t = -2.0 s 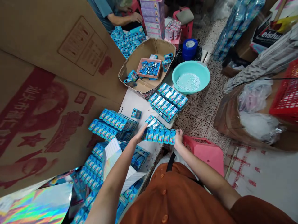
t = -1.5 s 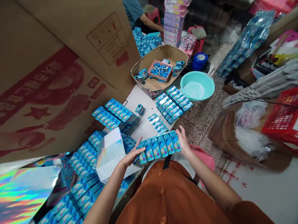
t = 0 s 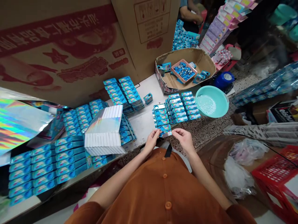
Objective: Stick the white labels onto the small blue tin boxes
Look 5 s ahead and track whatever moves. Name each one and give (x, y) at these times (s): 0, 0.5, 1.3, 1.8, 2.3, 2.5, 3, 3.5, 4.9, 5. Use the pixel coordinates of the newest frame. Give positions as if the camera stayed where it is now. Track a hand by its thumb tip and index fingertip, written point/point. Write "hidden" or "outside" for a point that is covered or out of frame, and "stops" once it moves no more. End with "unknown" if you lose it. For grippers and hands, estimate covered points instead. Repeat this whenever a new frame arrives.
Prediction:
holographic sheet of white labels: (105, 130) (105, 130) (105, 130) (105, 130) (105, 130) (105, 130) (112, 131) (112, 130) (102, 154) (102, 151)
left hand: (160, 131)/(161, 131) (158, 136)/(157, 136) (160, 135)/(158, 134) (159, 134)/(157, 133) (160, 135)/(158, 137) (159, 140)/(155, 141) (92, 119)/(91, 115) (95, 116)/(102, 109) (52, 161)/(63, 150) (52, 162)/(62, 153)
right hand: (173, 132)/(172, 133) (166, 135)/(170, 132) (167, 133)/(170, 131) (167, 132)/(172, 129) (168, 131)/(171, 131) (173, 129)/(171, 132) (175, 132)/(175, 130) (167, 151)/(168, 145) (66, 155)/(76, 155) (67, 156)/(76, 155)

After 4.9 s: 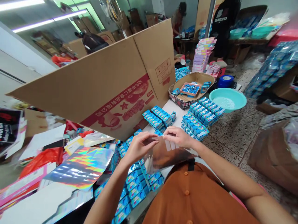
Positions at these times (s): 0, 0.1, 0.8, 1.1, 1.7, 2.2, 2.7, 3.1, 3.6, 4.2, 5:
holographic sheet of white labels: (167, 154) (166, 152) (162, 156) (162, 157) (157, 148) (156, 147) (156, 147) (156, 147) (156, 147) (156, 147) (158, 150)
small white label: hidden hidden (160, 136) (162, 135) (195, 128) (199, 127) (198, 127) (198, 127) (198, 127) (199, 128) (195, 128)
left hand: (158, 142)/(158, 138) (158, 142)/(158, 139) (159, 138)/(159, 138) (158, 135)/(159, 135) (170, 128)/(169, 125) (196, 129)/(195, 132) (195, 128)/(195, 131) (195, 128)/(195, 131) (195, 128)/(196, 132) (195, 128)/(194, 133) (145, 130)/(144, 131)
right hand: (163, 137)/(165, 140) (163, 137)/(165, 140) (164, 141)/(159, 137) (166, 138)/(163, 138) (198, 128)/(197, 129) (204, 126)/(203, 128) (202, 125)/(202, 127) (201, 126)/(201, 128) (201, 126)/(202, 128) (201, 126)/(204, 124) (200, 125)/(202, 124)

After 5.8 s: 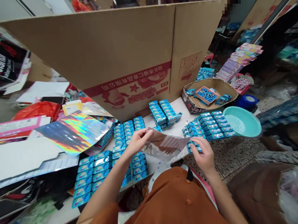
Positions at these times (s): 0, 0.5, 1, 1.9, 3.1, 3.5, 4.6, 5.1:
holographic sheet of white labels: (165, 145) (158, 162) (157, 163) (166, 160) (161, 159) (161, 154) (159, 144) (159, 144)
small white label: hidden hidden hidden hidden (160, 142) (158, 142) (200, 133) (198, 135)
left hand: (153, 132)/(152, 138) (158, 147)/(156, 141) (158, 151)/(160, 142) (161, 148)/(163, 146) (159, 144)/(158, 144) (156, 138)/(155, 137) (197, 133)/(195, 135) (195, 134)/(194, 137)
right hand: (192, 146)/(191, 141) (164, 148)/(161, 145) (166, 147)/(163, 150) (163, 148)/(160, 144) (164, 150)/(159, 145) (162, 149)/(159, 149) (205, 133)/(204, 134) (204, 134)/(203, 135)

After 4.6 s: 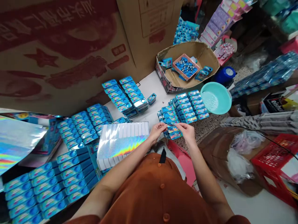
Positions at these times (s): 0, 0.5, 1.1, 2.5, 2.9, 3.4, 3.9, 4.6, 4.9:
holographic sheet of white labels: (122, 144) (122, 144) (122, 144) (122, 144) (126, 141) (127, 147) (124, 163) (129, 159) (123, 142)
small white label: hidden hidden hidden hidden hidden hidden (114, 156) (120, 154) (145, 145)
right hand: (177, 125)/(176, 125) (177, 123)/(176, 123) (176, 123)/(175, 123) (176, 124)/(179, 124) (178, 126)/(180, 125) (144, 137)/(143, 135) (121, 157)/(114, 150) (125, 162)/(120, 160) (152, 147)/(150, 146)

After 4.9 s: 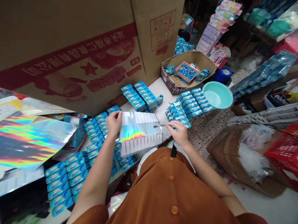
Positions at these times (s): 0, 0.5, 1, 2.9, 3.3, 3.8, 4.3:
holographic sheet of white labels: (140, 132) (139, 127) (139, 127) (139, 127) (141, 129) (140, 133) (152, 139)
small white label: (162, 126) (177, 114) stops
left hand: (122, 112)/(121, 111) (174, 113)/(172, 110) (176, 112)/(175, 114) (175, 114)/(173, 117) (137, 111)/(133, 110) (129, 114)/(127, 117) (134, 132)/(133, 122)
right hand: (168, 126)/(165, 126) (183, 112)/(181, 112) (182, 110)/(182, 111) (181, 111)/(183, 111) (180, 113)/(182, 112) (175, 119)/(176, 116) (142, 132)/(134, 126)

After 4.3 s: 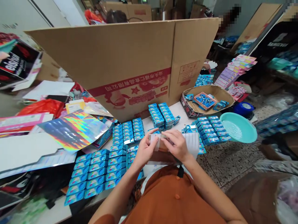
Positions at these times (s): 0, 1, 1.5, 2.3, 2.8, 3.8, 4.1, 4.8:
holographic sheet of white labels: (170, 149) (163, 154) (152, 144) (151, 144) (151, 144) (151, 144) (151, 144) (149, 150)
small white label: hidden (161, 144) (179, 136) (192, 128) (192, 128) (192, 129) stops
left hand: (160, 137)/(159, 131) (156, 141)/(157, 141) (148, 122)/(144, 117) (189, 128)/(187, 130) (189, 127)/(187, 129) (187, 129)/(185, 131) (190, 132)/(188, 132) (144, 131)/(142, 129)
right hand: (165, 140)/(161, 134) (164, 146)/(160, 144) (187, 138)/(186, 138) (195, 128)/(195, 130) (195, 129)/(195, 131) (195, 129)/(198, 129) (195, 128)/(197, 128) (192, 139)/(192, 139)

